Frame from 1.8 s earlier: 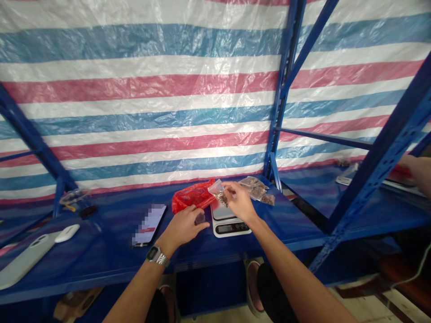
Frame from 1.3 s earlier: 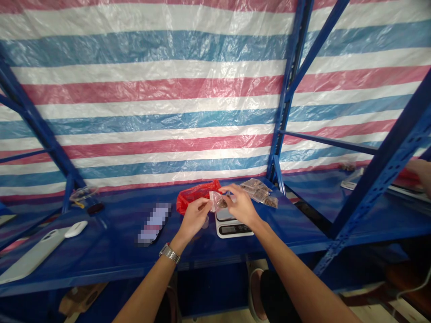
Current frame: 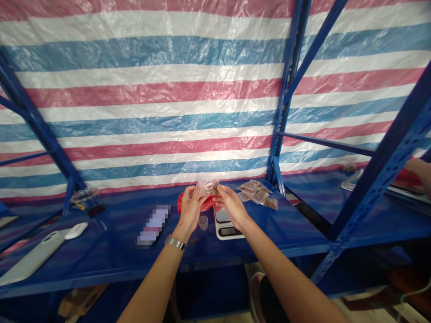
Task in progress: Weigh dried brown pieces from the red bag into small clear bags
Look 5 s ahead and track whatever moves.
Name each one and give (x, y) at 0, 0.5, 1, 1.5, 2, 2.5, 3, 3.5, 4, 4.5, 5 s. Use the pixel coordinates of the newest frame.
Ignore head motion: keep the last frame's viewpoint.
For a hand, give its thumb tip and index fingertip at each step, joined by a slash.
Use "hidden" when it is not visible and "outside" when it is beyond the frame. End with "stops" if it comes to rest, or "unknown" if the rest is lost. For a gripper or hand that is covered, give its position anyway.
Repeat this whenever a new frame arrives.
small clear zip bag: (207, 188) (202, 191) (202, 194) (199, 190) (211, 189) (233, 195) (266, 222) stops
small clear zip bag: hidden hidden hidden hidden hidden hidden hidden (244, 189) (244, 179) (223, 186) (213, 191)
left hand: (199, 186)/(199, 190) (207, 198)/(202, 186) (206, 199)/(204, 189) (201, 196)/(196, 185) (210, 196)/(208, 182) (210, 194)/(205, 183) (187, 203)/(180, 199) (184, 197)/(184, 187) (184, 203)/(189, 193) (208, 194)/(210, 191) (210, 191)/(212, 194)
right hand: (217, 186)/(216, 186) (209, 189)/(208, 184) (209, 190)/(206, 187) (206, 189)/(202, 184) (221, 186)/(219, 185) (246, 194)/(245, 189) (271, 207)/(273, 206) (249, 186)/(247, 186) (249, 179)/(246, 176) (221, 187)/(219, 187) (210, 195)/(210, 197)

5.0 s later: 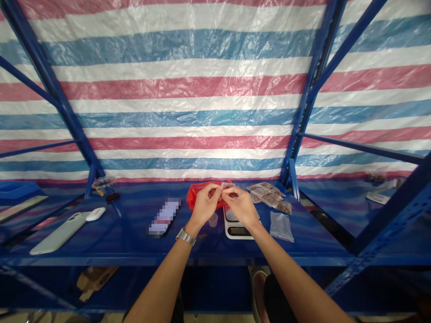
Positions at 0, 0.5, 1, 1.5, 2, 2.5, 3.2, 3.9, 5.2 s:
small clear zip bag: (225, 189) (221, 190) (217, 190) (215, 188) (216, 189) (217, 190) (255, 189) (278, 225) hidden
left hand: (222, 189)/(224, 192) (215, 187)/(217, 192) (205, 185)/(206, 182) (215, 195)/(214, 182) (217, 196)/(214, 182) (214, 195)/(215, 184) (220, 191)/(223, 179) (213, 191)/(218, 185) (217, 194)/(223, 192)

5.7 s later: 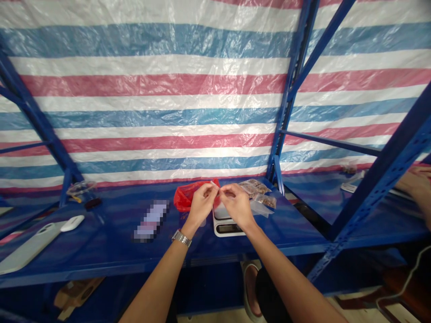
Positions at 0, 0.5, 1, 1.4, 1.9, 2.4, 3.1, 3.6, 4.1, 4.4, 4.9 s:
small clear zip bag: (219, 191) (211, 192) (205, 186) (208, 187) (204, 187) (202, 186) (209, 186) (234, 195) (257, 204) hidden hidden
small clear zip bag: (268, 202) (268, 202) (268, 202) (268, 202) (268, 202) (268, 202) (268, 202) (268, 202) (268, 202) (264, 198) (263, 187)
left hand: (219, 187)/(219, 190) (210, 190)/(211, 194) (197, 181)/(199, 187) (200, 190)/(195, 177) (206, 194)/(202, 179) (201, 195)/(199, 178) (200, 194)/(204, 176) (209, 192)/(213, 178) (264, 218)/(261, 216) (265, 219)/(261, 221) (259, 203)/(262, 199)
right hand: (220, 191)/(219, 193) (211, 191)/(210, 194) (218, 181)/(219, 182) (212, 184)/(216, 181) (206, 186)/(207, 179) (208, 184)/(207, 178) (209, 190)/(209, 179) unknown

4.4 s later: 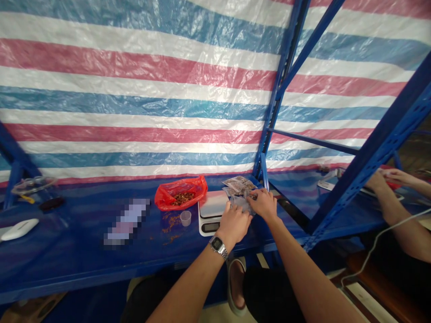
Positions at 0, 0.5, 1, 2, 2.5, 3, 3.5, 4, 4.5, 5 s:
small clear zip bag: (251, 195) (252, 182) (216, 188) (187, 198) (183, 182) (184, 183) (185, 183) (183, 181) (181, 182) (186, 182)
left hand: (251, 216)/(247, 218) (245, 200)/(248, 195) (220, 187)/(220, 192) (200, 186)/(198, 193) (181, 176)/(179, 182) unknown
right hand: (249, 197)/(251, 194) (256, 181)/(255, 183) (222, 190)/(220, 190) (203, 189)/(202, 193) (199, 182)/(204, 178) (191, 185)/(192, 177) (198, 180)/(196, 178) (195, 180)/(192, 174) (193, 180)/(189, 175) (202, 179)/(201, 175)

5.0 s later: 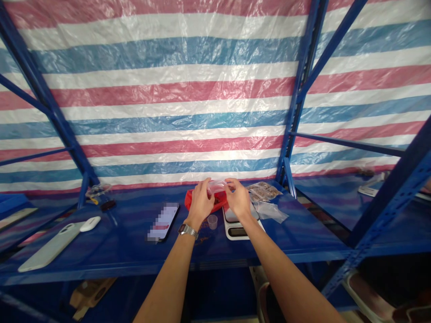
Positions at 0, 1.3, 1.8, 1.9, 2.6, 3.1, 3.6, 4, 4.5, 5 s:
small clear zip bag: (216, 187) (265, 206) hidden hidden hidden hidden hidden hidden hidden hidden
small clear zip bag: hidden hidden hidden hidden (260, 195) (258, 186) (230, 191) (228, 190) (220, 189) (212, 187)
left hand: (211, 194)/(211, 179) (278, 219)/(274, 211) (269, 216)/(268, 217) (268, 219)/(269, 213) (268, 220)/(271, 220) (259, 194)/(264, 197) (231, 189)/(232, 194) (223, 189)/(222, 195) unknown
right hand: (226, 184)/(224, 180) (270, 207)/(263, 202) (261, 208)/(256, 197) (265, 209)/(259, 196) (264, 195)/(260, 195) (264, 185)/(264, 185) (230, 193)/(231, 197) (233, 186)/(234, 190) unknown

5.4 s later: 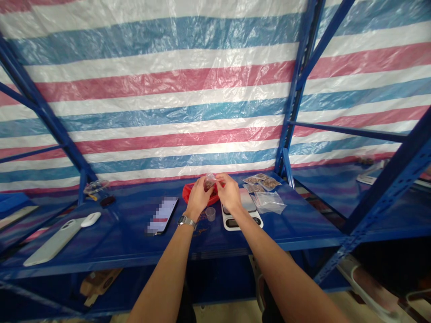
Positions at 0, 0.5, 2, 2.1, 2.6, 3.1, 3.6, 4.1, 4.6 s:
small clear zip bag: (210, 181) (208, 181) (248, 181) (259, 183) (271, 199) hidden hidden hidden hidden
small clear zip bag: hidden hidden hidden hidden hidden (264, 179) (261, 178) (241, 179) (222, 184)
left hand: (212, 187)/(211, 179) (211, 186)/(208, 172) (237, 189)/(239, 174) (251, 193)/(253, 183) (268, 203)/(268, 201) (269, 209)/(272, 209) (268, 203)/(271, 197) (235, 184)/(234, 186) (218, 186)/(219, 187)
right hand: (217, 180)/(215, 177) (214, 184)/(210, 182) (257, 180)/(255, 173) (269, 185)/(266, 178) (276, 205)/(265, 193) (277, 191)/(267, 184) (273, 181)/(269, 183) (241, 185)/(237, 184) (224, 189)/(220, 187)

